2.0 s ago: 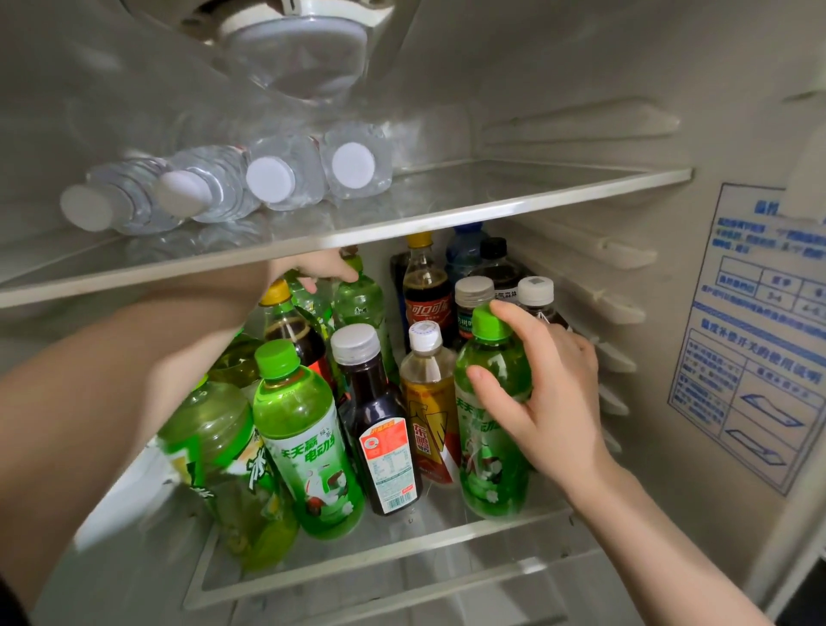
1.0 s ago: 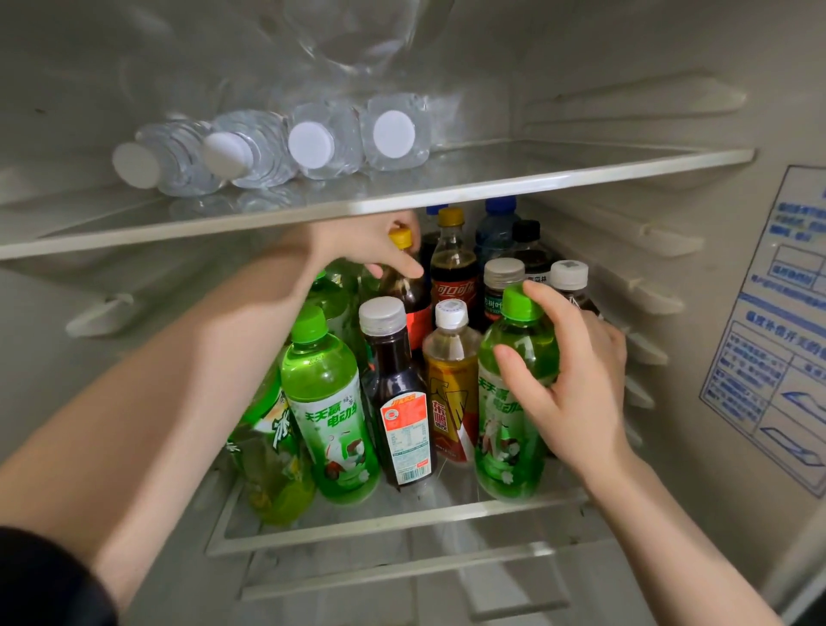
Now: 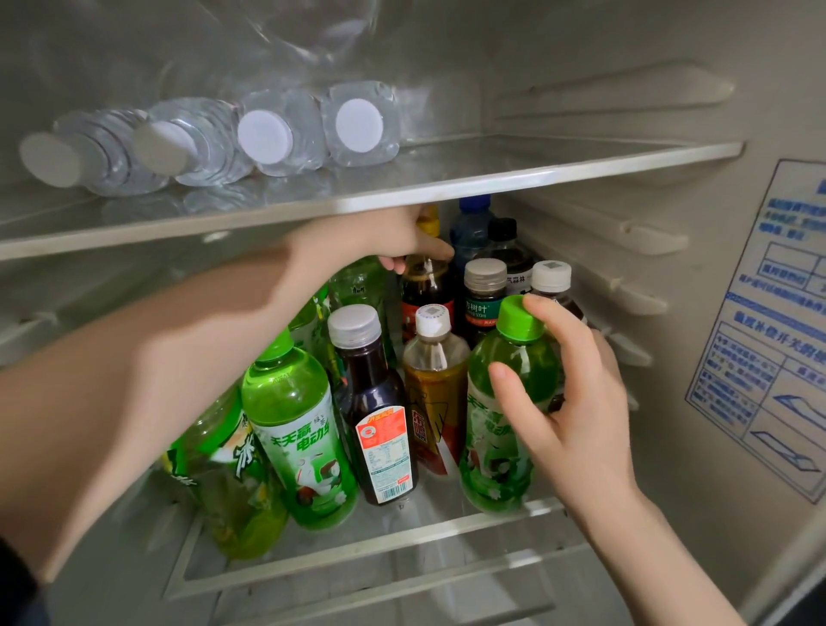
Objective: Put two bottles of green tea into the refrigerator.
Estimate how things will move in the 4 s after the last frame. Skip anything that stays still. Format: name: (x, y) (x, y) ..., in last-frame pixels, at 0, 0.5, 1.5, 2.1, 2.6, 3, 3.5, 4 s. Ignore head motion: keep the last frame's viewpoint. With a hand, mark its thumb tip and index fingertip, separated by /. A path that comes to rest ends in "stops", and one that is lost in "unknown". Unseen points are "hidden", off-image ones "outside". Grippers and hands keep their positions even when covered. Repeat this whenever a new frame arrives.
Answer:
green tea bottle with white cartoon label: (503, 410) (518, 409) (588, 423) (543, 415) stops
cola bottle with yellow cap: (426, 294) (420, 298) (412, 312) (427, 298) (435, 295) (454, 295) (450, 294) (444, 294)
left hand: (453, 249)/(429, 224) (488, 270)/(483, 254) (508, 295)/(501, 270) (449, 270)/(460, 231) (418, 309)/(437, 251) (453, 301)/(461, 237) (462, 297)/(452, 231) (434, 270)/(439, 232)
right hand: (498, 364)/(519, 300) (527, 366)/(561, 298) (607, 345)/(627, 299) (550, 340)/(559, 296) (557, 347)/(567, 299) stops

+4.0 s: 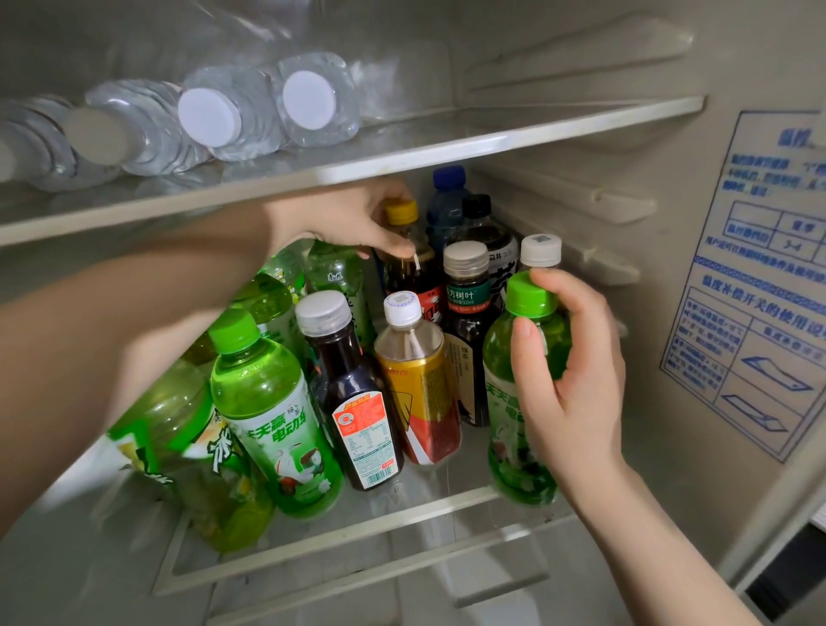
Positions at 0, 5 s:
green tea bottle with white cartoon label: (519, 392) (498, 392)
right hand: (524, 319)/(535, 269) (511, 316)/(516, 266)

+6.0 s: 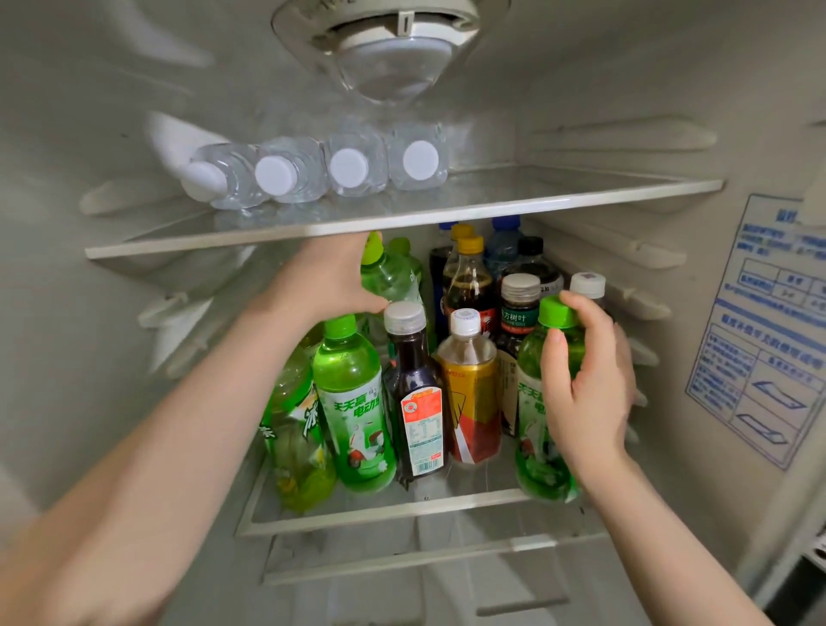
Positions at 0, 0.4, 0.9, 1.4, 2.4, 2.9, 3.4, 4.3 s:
green tea bottle with white cartoon label: (542, 403) (540, 403) (539, 403) (530, 403) (499, 413) (505, 416) (508, 425) (521, 397)
green tea bottle with lime cap and pale green label: (391, 281) (385, 274) (365, 273) (363, 268) (214, 405) (199, 582) (439, 580) (624, 426)
left hand: (390, 305)/(377, 247) (396, 305)/(369, 240) (387, 302)/(354, 232) (390, 314)/(340, 272) (350, 408)/(238, 307) (323, 500)/(261, 349) (501, 563)/(477, 398) (538, 445)/(517, 318)
right hand: (560, 329)/(564, 292) (556, 327)/(562, 290) (554, 329)/(562, 294) (552, 325)/(557, 291) (514, 327)/(520, 296) (518, 331)/(537, 284) (418, 576)/(461, 453) (591, 424)/(657, 373)

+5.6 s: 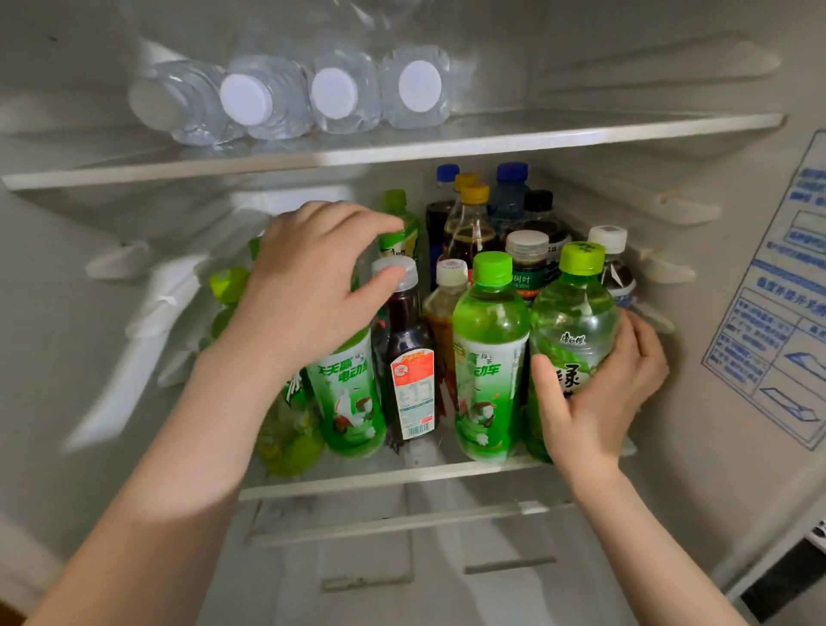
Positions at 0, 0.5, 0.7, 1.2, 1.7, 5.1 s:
green tea bottle with lime cap and pale green label: (569, 351) (563, 376) stops
left hand: (405, 259)/(399, 222) (395, 250)/(400, 222) (377, 227)/(380, 220) (333, 226)/(323, 248) (297, 239)/(289, 225) (269, 296)/(302, 276)
right hand: (539, 350)/(607, 312) (554, 226)/(551, 202) (511, 212)/(512, 204) (509, 223)/(520, 263) (513, 223)/(523, 259) (479, 220)/(504, 247)

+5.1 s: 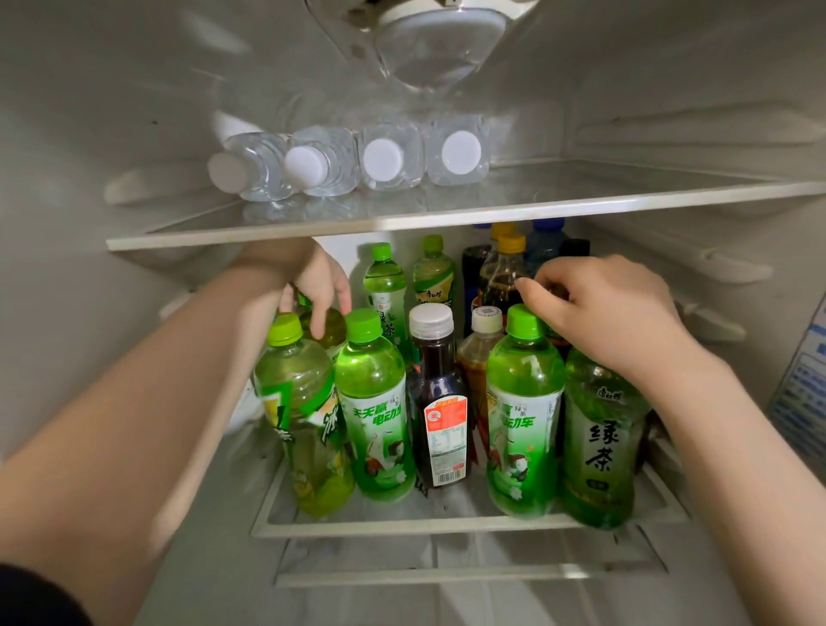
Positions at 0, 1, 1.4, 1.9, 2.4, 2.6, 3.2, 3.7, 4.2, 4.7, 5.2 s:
iced green tea bottle with green and yellow label: (303, 417) (303, 417) (303, 417) (303, 417) (303, 417) (303, 417) (306, 412) (321, 377) (381, 325) (410, 326) (441, 302)
yellowish tea bottle with green cap: (323, 329) (371, 305) (381, 308) stops
left hand: (311, 335)/(342, 316) (350, 310)/(378, 277) (363, 311)/(385, 282) (362, 312)/(389, 281) (369, 308)/(390, 273) (384, 289)/(382, 244) (317, 379)/(309, 317) (327, 349)/(333, 303) (390, 347)/(395, 297) (417, 320)/(439, 287) (426, 303)/(459, 274)
right hand: (515, 274)/(539, 297) (521, 277)/(558, 311) (523, 278)/(554, 311) (522, 277)/(557, 312) (523, 273)/(558, 310) (524, 272)/(557, 310) (546, 276)/(555, 289) (549, 278)/(554, 296) (552, 279)/(559, 308) stops

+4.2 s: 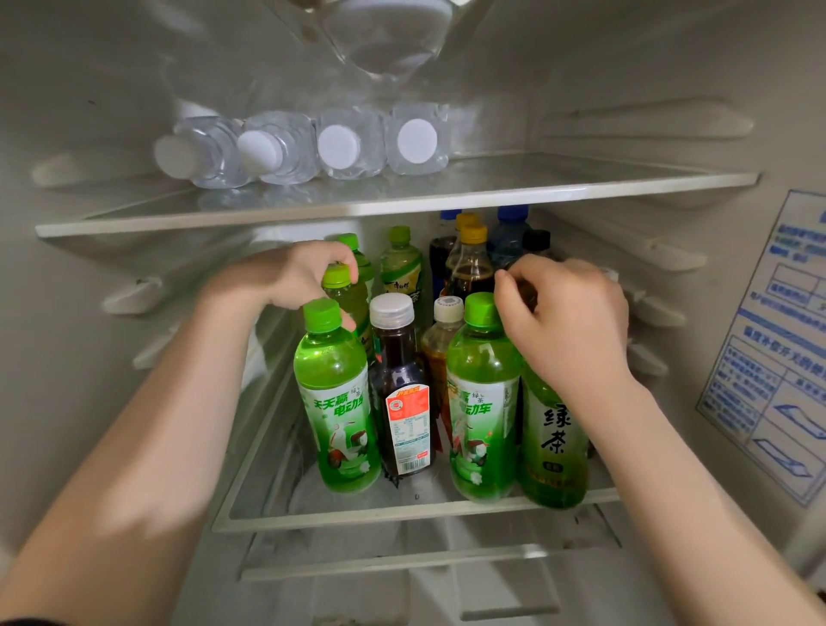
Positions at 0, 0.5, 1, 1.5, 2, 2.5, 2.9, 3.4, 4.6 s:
green tea bottle with white cartoon label: (337, 400) (337, 400) (337, 400) (337, 400) (337, 400) (337, 400) (337, 398) (324, 386) (342, 351)
iced green tea bottle with green and yellow label: (346, 316) (375, 317) (407, 293) (409, 290) (406, 285) (398, 283) stops
left hand: (352, 338)/(358, 288) (381, 311)/(402, 277) (391, 294)/(424, 265) (395, 300)/(421, 262) (393, 299)/(419, 261) (367, 246)/(377, 225) (343, 390)/(340, 318) (352, 367)/(307, 312) (361, 403)/(338, 362)

